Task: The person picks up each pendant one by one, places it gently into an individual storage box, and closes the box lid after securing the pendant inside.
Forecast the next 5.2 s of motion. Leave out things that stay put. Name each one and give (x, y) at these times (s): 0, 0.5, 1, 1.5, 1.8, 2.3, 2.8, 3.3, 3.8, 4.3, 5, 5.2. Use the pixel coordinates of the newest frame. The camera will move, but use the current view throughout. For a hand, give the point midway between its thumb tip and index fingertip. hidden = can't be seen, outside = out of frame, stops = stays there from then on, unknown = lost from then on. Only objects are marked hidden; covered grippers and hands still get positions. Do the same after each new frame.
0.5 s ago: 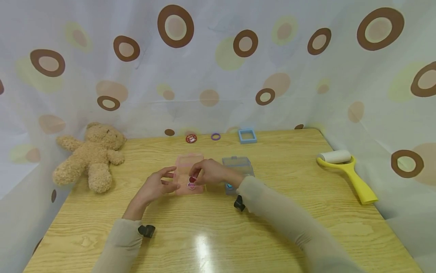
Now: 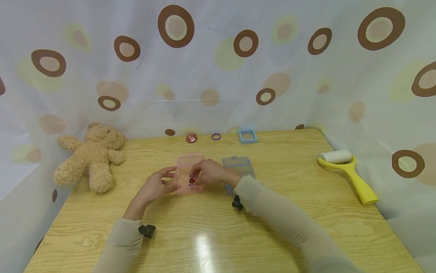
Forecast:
pink gem pendant: (192, 180) (198, 188) stops
right hand: (199, 180) (199, 178) (200, 175) (205, 165) (206, 160) (206, 159) (207, 160) (207, 156) (209, 150) (208, 149) (205, 158) (205, 164)

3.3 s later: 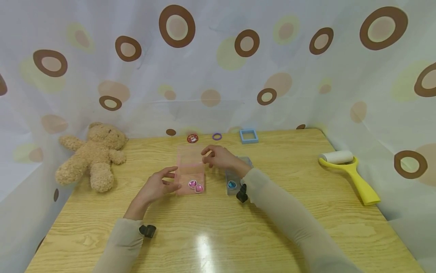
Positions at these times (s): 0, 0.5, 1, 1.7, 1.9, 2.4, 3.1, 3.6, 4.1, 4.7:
left hand: (186, 174) (186, 174) (186, 174) (185, 175) (185, 176) (184, 173) (184, 174) (183, 172) (184, 166) (198, 165)
right hand: (208, 156) (210, 150) (208, 149) (206, 158) (205, 164) (206, 172) (206, 175) (209, 170) (223, 158) (241, 150)

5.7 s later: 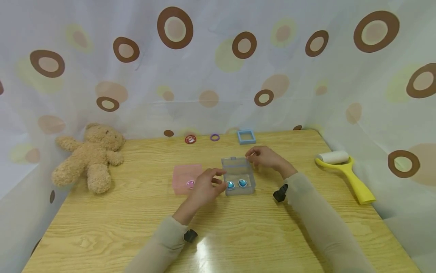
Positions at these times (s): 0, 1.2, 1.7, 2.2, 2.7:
right hand: (250, 155) (253, 150) (255, 149) (256, 156) (256, 170)

